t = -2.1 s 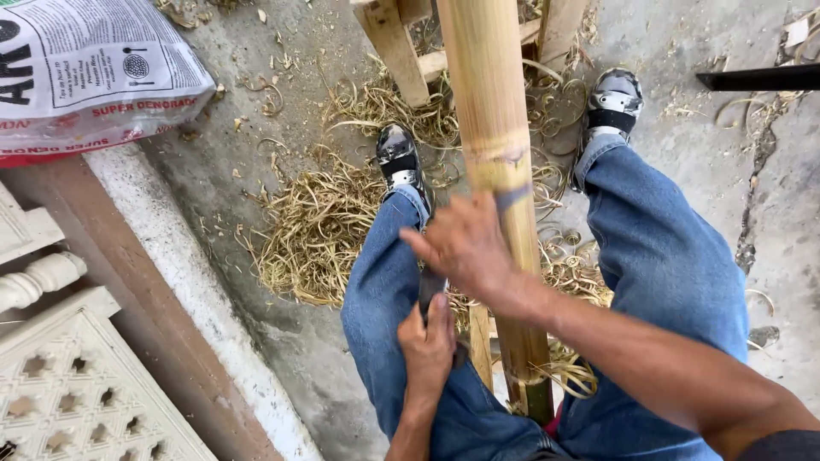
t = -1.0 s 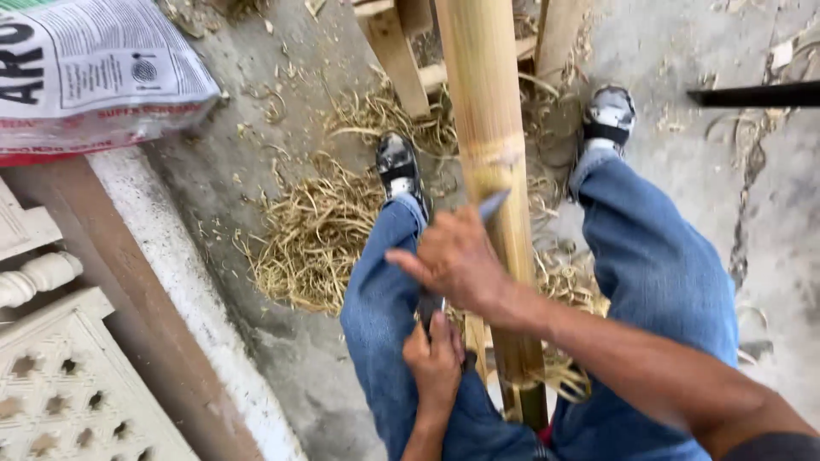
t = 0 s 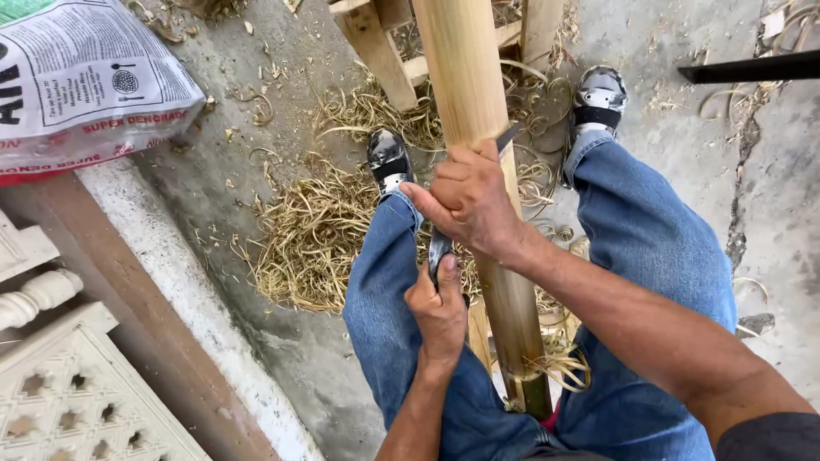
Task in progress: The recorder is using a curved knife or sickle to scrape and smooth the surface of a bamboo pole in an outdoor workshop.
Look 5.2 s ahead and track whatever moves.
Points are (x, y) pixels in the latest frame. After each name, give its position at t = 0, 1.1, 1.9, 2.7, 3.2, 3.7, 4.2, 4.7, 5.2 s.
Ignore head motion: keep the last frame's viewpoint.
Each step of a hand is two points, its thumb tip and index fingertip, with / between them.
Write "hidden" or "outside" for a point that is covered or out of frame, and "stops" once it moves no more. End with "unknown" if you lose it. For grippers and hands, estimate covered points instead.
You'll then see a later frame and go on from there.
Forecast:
curved knife with wooden handle: (439, 246) (424, 299) (448, 218) (445, 172) (449, 167) (446, 190) (442, 184) (458, 152) (452, 187)
left hand: (449, 258)/(452, 271) (443, 299)/(451, 309) (493, 246)/(434, 231) (483, 208)/(422, 197) (490, 198)/(429, 195) (490, 221)/(427, 212) (483, 214)/(427, 206) (493, 189)/(439, 187) (496, 219)/(438, 206)
right hand: (403, 195)/(444, 206) (393, 270)/(429, 270) (536, 158)/(530, 180) (537, 120)/(532, 150) (536, 108)/(530, 137) (533, 116)/(530, 151) (531, 116)/(526, 148) (539, 91)/(534, 127) (540, 118)/(533, 142)

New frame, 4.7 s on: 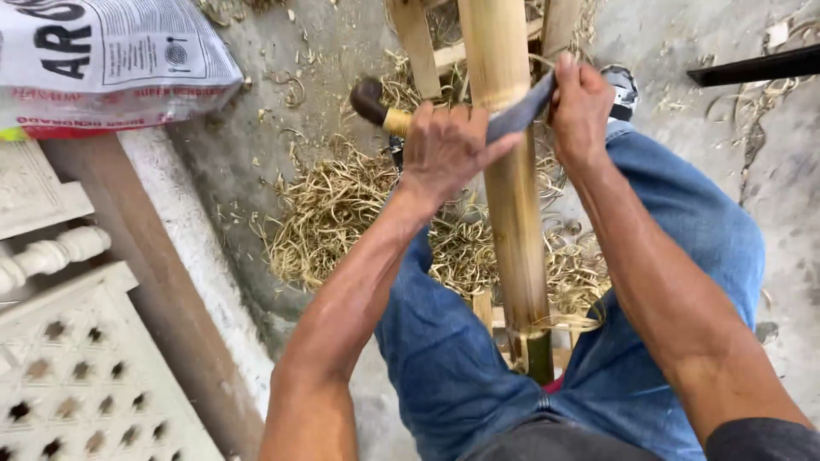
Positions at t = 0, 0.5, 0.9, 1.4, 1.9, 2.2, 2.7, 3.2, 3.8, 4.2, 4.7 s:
curved knife with wooden handle: (484, 128) (478, 158) (479, 158) (477, 164) (477, 158) (472, 157) (467, 155) (467, 165) (476, 161) (482, 139) (438, 155)
left hand: (515, 157)/(465, 157) (517, 178)/(465, 168) (516, 178)/(463, 170) (513, 177)/(459, 176) (516, 173)/(465, 163) (509, 181)/(458, 172) (500, 179)/(447, 166) (501, 185)/(451, 173) (509, 181)/(455, 169) (513, 171)/(462, 156) (446, 175)/(458, 192)
right hand: (561, 77)/(554, 111) (561, 103)/(553, 125) (557, 97)/(550, 122) (555, 113)/(546, 135) (554, 96)/(546, 120) (561, 104)/(554, 128) (558, 119)/(549, 137) (563, 115)/(554, 136) (571, 113)/(564, 135) (580, 82)/(569, 105) (446, 160)/(454, 156)

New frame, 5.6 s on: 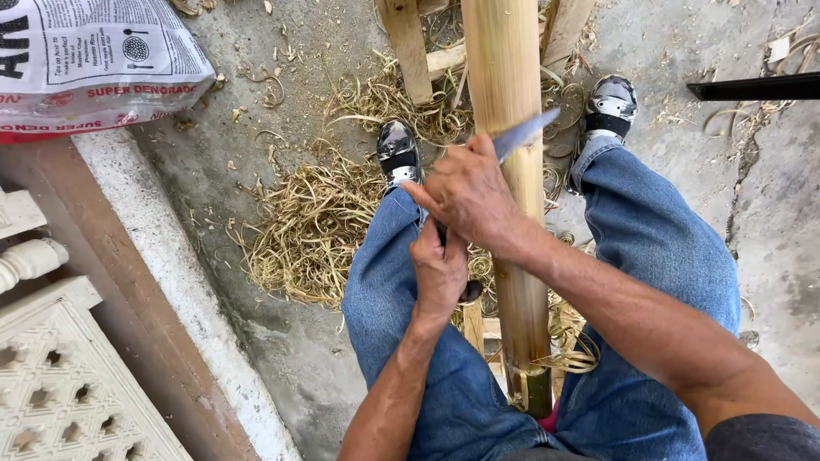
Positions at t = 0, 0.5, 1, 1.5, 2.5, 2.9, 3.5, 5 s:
curved knife with wooden handle: (445, 211) (440, 202) (434, 217) (434, 230) (433, 213) (362, 205) (351, 215) (468, 183)
left hand: (459, 220)/(452, 213) (458, 201)/(450, 210) (452, 216)/(453, 230) (449, 234)/(449, 246) (451, 213)/(452, 225) (379, 218)/(392, 233) (361, 217)/(373, 224) (485, 187)/(483, 205)
right hand: (405, 189)/(444, 197) (405, 161)/(450, 173) (403, 187)/(439, 187) (409, 196)/(441, 199) (403, 182)/(439, 184) (465, 280)/(462, 260) (535, 104)/(606, 17) (567, 104)/(574, 99)

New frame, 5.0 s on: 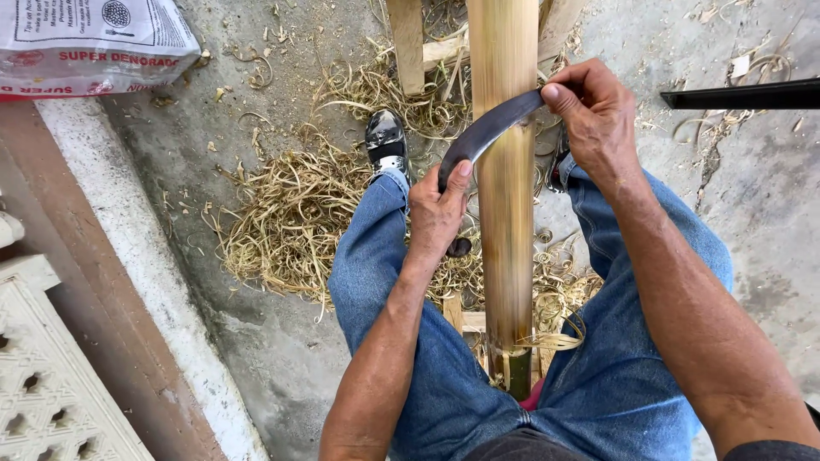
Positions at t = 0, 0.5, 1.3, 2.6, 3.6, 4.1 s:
curved knife with wooden handle: (451, 164) (489, 216) (393, 166) (397, 158) (411, 158) (411, 164)
left hand: (468, 167)/(465, 188) (473, 208)/(491, 241) (402, 181)/(396, 198) (406, 169)/(387, 193) (420, 173)/(409, 198) (418, 180)/(414, 204)
right hand: (548, 88)/(555, 84) (587, 175)/(587, 175) (390, 162)/(400, 133) (406, 158)/(424, 135) (411, 160)/(432, 142) (412, 159)/(431, 143)

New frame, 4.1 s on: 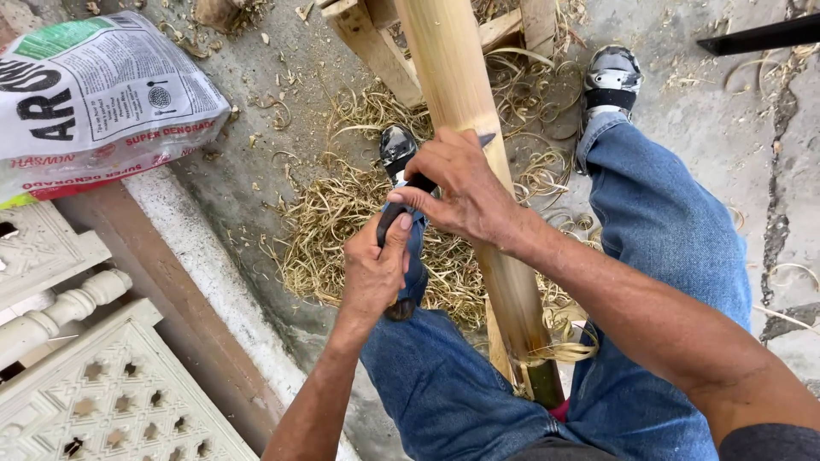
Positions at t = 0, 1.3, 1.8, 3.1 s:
curved knife with wooden handle: (397, 205) (306, 301) (310, 297) (318, 288)
long scraped bamboo pole: (484, 143) (484, 163) (494, 156) (495, 177)
left hand: (406, 219)/(410, 238) (320, 292)/(327, 293) (324, 287)/(329, 291) (335, 282)/(337, 286)
right hand: (392, 205)/(415, 184) (500, 133)/(519, 103) (513, 140)/(517, 129) (481, 251)/(540, 211)

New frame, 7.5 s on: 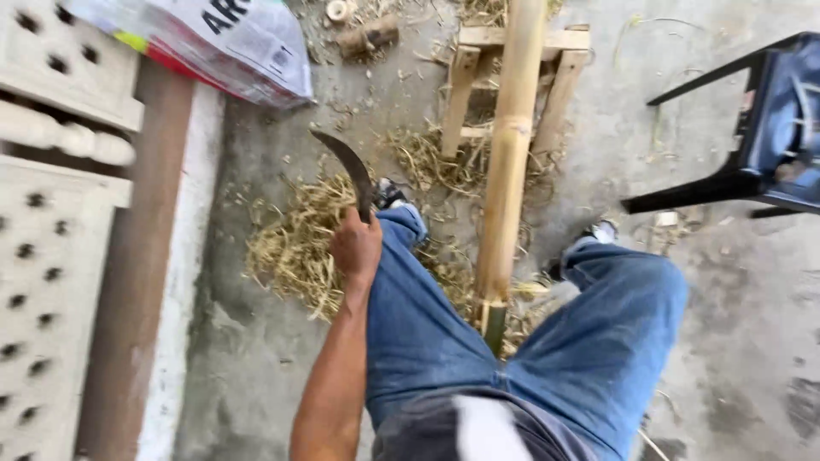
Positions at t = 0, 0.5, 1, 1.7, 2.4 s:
curved knife with wooden handle: (364, 199) (360, 204) (371, 212) (376, 207) (309, 266)
left hand: (375, 217)/(364, 224) (368, 214)/(358, 223) (381, 230)/(371, 237) (386, 227)/(378, 236) (342, 287)/(334, 298)

